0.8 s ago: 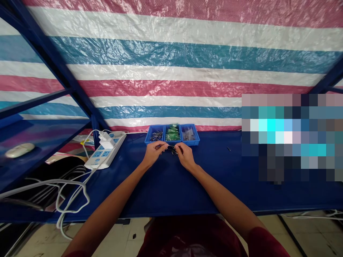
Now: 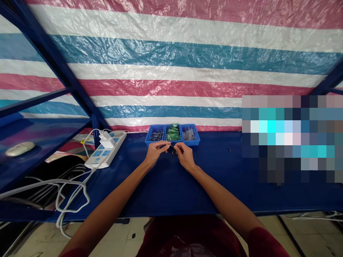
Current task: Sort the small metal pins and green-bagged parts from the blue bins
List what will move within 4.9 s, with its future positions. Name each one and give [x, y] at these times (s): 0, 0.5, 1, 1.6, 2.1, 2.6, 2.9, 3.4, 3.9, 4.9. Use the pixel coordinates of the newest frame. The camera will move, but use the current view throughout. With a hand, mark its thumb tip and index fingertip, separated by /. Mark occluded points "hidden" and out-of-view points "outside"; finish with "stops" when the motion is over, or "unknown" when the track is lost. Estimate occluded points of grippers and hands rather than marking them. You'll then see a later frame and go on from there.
small black metal pin: [173, 146] [176, 146] [170, 150] [160, 141] hidden hidden hidden hidden hidden hidden
left hand: [170, 146]/[170, 144] [171, 148]/[172, 145] [171, 147]/[170, 143] [162, 138]/[161, 145] [164, 145]/[165, 143] [165, 148]/[166, 148] [169, 147]/[169, 148] [171, 147]/[171, 146] [169, 145]/[169, 145] [169, 146]/[169, 142]

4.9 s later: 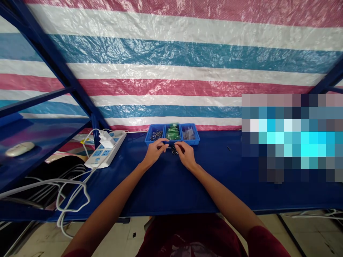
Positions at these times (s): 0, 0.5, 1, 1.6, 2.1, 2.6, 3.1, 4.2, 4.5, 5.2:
left hand: [169, 145]/[169, 142] [170, 145]/[169, 141] [170, 145]/[170, 144] [169, 145]/[171, 142] [159, 137]/[158, 129] [170, 149]/[171, 149] [171, 153]/[171, 153] [169, 148]/[169, 147] [167, 146]/[168, 147] [169, 144]/[169, 144]
right hand: [176, 145]/[173, 145] [171, 150]/[170, 151] [176, 145]/[173, 148] [179, 144]/[175, 146] [178, 144]/[175, 147] [177, 153]/[177, 154] [178, 151]/[177, 153] [175, 146]/[172, 147] stops

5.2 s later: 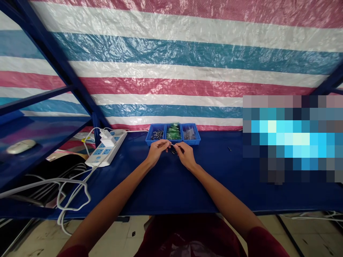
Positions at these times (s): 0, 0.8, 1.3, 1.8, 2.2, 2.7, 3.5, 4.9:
left hand: [170, 143]/[170, 144] [168, 142]/[169, 143] [166, 140]/[166, 142] [165, 141]/[169, 139] [169, 144]/[170, 138] [170, 146]/[170, 143] [170, 145]/[169, 144] [169, 146]/[166, 151]

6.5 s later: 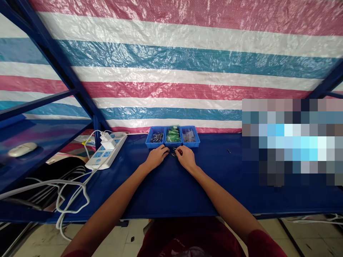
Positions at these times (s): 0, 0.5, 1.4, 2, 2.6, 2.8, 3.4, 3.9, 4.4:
left hand: [168, 153]/[169, 153] [166, 154]/[168, 154] [169, 149]/[170, 149] [168, 147]/[168, 147] [170, 146]/[170, 146] [167, 143]/[167, 144] [169, 147]/[170, 145] stops
right hand: [177, 150]/[176, 153] [176, 150]/[175, 153] [175, 148]/[173, 149] [174, 148]/[173, 149] [174, 149]/[172, 151] [177, 147]/[173, 149] [173, 150]/[170, 148] [171, 152]/[170, 154] [174, 149]/[172, 155]

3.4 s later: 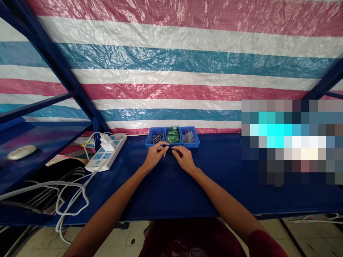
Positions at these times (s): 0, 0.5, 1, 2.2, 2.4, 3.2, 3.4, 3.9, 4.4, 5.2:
small black metal pin: [170, 150] [169, 152] [171, 149] [170, 148] [171, 149] [171, 148] [159, 140] hidden hidden hidden
left hand: [169, 148]/[169, 146] [170, 148]/[170, 146] [170, 148]/[170, 148] [169, 148]/[172, 144] [169, 149]/[172, 144] [168, 146]/[163, 154] [159, 138]/[157, 146] [163, 141]/[164, 143] [170, 150]/[171, 149] [170, 149]/[169, 153]
right hand: [173, 151]/[170, 149] [171, 153]/[170, 155] [173, 150]/[172, 156] [174, 150]/[171, 150] [173, 151]/[171, 150] [176, 148]/[174, 148] [176, 151]/[175, 150] [176, 157]/[176, 159] [174, 153]/[172, 154] [174, 149]/[172, 151]

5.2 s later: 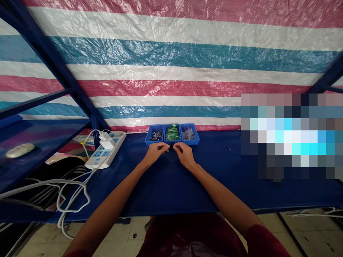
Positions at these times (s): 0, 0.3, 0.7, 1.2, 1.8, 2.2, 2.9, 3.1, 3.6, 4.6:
left hand: [170, 146]/[169, 150] [171, 148]/[170, 146] [171, 146]/[170, 146] [166, 142]/[169, 142] [170, 145]/[170, 140] [169, 144]/[171, 140] [168, 144]/[168, 145] [169, 145]/[172, 145] [169, 145]/[170, 142] [167, 143]/[168, 143]

